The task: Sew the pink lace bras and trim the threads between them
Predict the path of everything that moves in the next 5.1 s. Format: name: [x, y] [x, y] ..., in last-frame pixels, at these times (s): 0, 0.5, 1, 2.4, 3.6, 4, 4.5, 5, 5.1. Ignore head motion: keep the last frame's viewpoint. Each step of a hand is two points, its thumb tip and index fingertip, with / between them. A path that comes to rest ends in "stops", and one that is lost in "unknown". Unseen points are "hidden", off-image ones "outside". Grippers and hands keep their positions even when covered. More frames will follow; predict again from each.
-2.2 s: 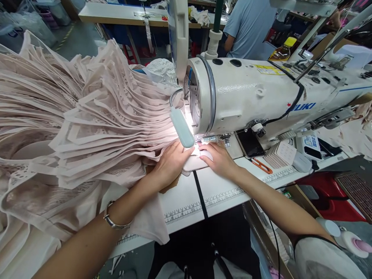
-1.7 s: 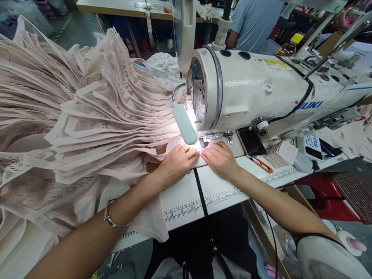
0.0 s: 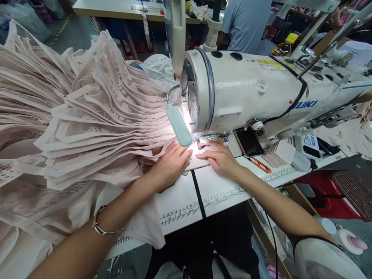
pink lace bra: [102, 170] [102, 170] [102, 171] [107, 167] [109, 163] [109, 162] [108, 163] [101, 160] hidden
pink lace bra: [67, 205] [67, 205] [67, 205] [67, 205] [67, 205] [67, 205] [67, 205] [67, 205] [42, 199]
left hand: [188, 159]/[191, 155] [188, 158]/[190, 155] [187, 156]/[192, 152] [187, 149]/[186, 147] [187, 148]/[188, 146] [188, 149]/[188, 145] [188, 149]/[188, 144] [181, 158]/[182, 164] [158, 186]/[152, 195]
right hand: [209, 154]/[197, 158] [208, 155]/[198, 158] [208, 154]/[196, 154] [206, 147]/[200, 148] [207, 151]/[195, 144] [207, 152]/[194, 144] [206, 151]/[194, 143] [199, 154]/[198, 153] [200, 154]/[204, 159]

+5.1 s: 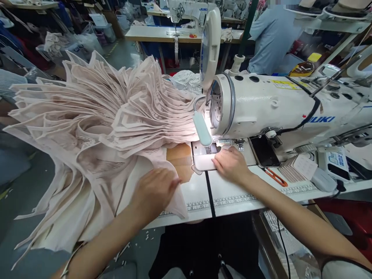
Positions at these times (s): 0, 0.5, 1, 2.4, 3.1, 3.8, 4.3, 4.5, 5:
pink lace bra: [110, 167] [116, 158] [81, 170] [115, 154] [117, 150] [114, 157] [116, 155] [114, 154] [113, 156]
small pink hook-and-eye tab: hidden hidden [233, 151] [222, 168] [219, 167] [218, 164] [219, 157] stops
left hand: [177, 177]/[171, 185] [168, 184]/[164, 192] [19, 224]/[17, 216] [211, 168]/[202, 167] [38, 222]/[37, 211] [187, 175]/[200, 169] [193, 166]/[194, 164] [194, 162]/[204, 163] [201, 163]/[206, 155]
right hand: [214, 157]/[217, 162] [238, 142]/[236, 141] [232, 153]/[230, 153] [224, 167]/[223, 167] [219, 170]/[218, 169] [218, 168]/[219, 168] [224, 160]/[220, 159] [220, 163]/[221, 164] [223, 158]/[222, 160]

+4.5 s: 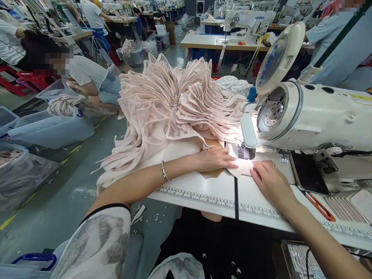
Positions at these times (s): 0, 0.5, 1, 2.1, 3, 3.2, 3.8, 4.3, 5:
small pink hook-and-eye tab: [252, 165] [252, 163] [247, 158] [248, 164] [246, 159] stops
left hand: [226, 161]/[235, 165] [234, 164]/[239, 159] [234, 162]/[239, 160] [241, 166]/[246, 163] [241, 165]/[247, 162] [241, 165]/[247, 161] [241, 162]/[246, 159] [239, 160]/[243, 159] [238, 157]/[239, 157]
right hand: [254, 169]/[254, 171] [257, 166]/[256, 168] [247, 159]/[248, 156] [247, 168]/[243, 160] [254, 161]/[242, 154] [255, 161]/[242, 154] [256, 161]/[242, 153] stops

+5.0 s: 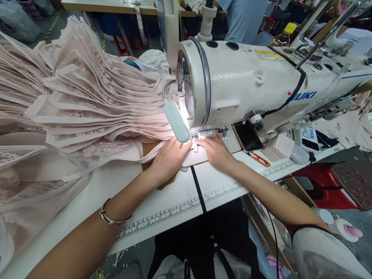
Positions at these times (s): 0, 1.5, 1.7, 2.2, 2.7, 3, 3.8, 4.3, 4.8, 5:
pink lace bra: [76, 159] [78, 157] [80, 155] [80, 157] [81, 160] [87, 159] [86, 155] stops
left hand: [187, 150]/[190, 147] [187, 155]/[191, 152] [186, 153]/[191, 151] [189, 150]/[190, 146] [187, 148]/[186, 146] [182, 149]/[183, 150] [185, 143]/[185, 143] stops
right hand: [208, 146]/[194, 143] [207, 151]/[196, 155] [207, 152]/[196, 153] [206, 148]/[193, 147] [207, 148]/[193, 142] [205, 143]/[195, 141] [208, 146]/[196, 142] [206, 146]/[195, 140] stops

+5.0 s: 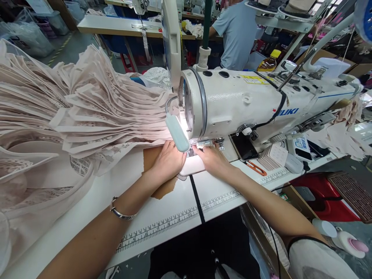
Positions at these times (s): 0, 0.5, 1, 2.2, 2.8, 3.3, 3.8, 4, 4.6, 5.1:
orange thread snips: [255, 168] [255, 168] [249, 166] [175, 184] outside outside outside outside outside [175, 278]
stack of pink lace bras: [95, 110] [95, 110] [85, 114] outside hidden hidden outside outside [24, 246] [18, 247]
pink lace bra: [92, 161] [88, 162] [84, 172] outside hidden hidden hidden hidden hidden hidden
left hand: [185, 151]/[185, 154] [183, 150]/[183, 152] [161, 148]/[165, 151] [134, 220]/[131, 223] outside outside outside outside [144, 275]/[144, 275] outside
right hand: [203, 156]/[192, 149] [204, 159]/[194, 148] [250, 171]/[250, 168] [168, 187]/[176, 182] outside outside outside outside outside [172, 274]/[176, 276]

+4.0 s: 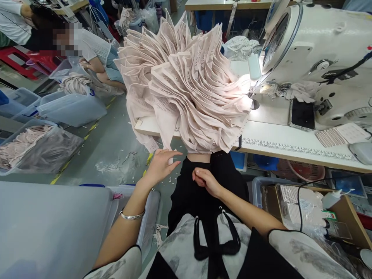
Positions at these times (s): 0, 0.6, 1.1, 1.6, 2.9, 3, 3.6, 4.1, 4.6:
orange thread snips: [195, 174] [203, 165] [210, 164] [217, 166] [198, 166] [198, 165] [204, 174] [204, 173] [194, 168]
left hand: [180, 161]/[182, 155] [194, 154]/[191, 159] [191, 157]/[189, 160] [195, 158]/[191, 151] [189, 164]/[190, 166] [189, 163]/[191, 162] [197, 154]/[195, 149] [191, 154]/[190, 153] [190, 154]/[191, 156]
right hand: [194, 169]/[194, 179] [200, 164]/[201, 170] [210, 160]/[208, 168] [216, 163]/[214, 171] [199, 163]/[195, 174] [198, 164]/[196, 175] [204, 173]/[203, 182] [203, 171]/[202, 179] [194, 164]/[192, 176]

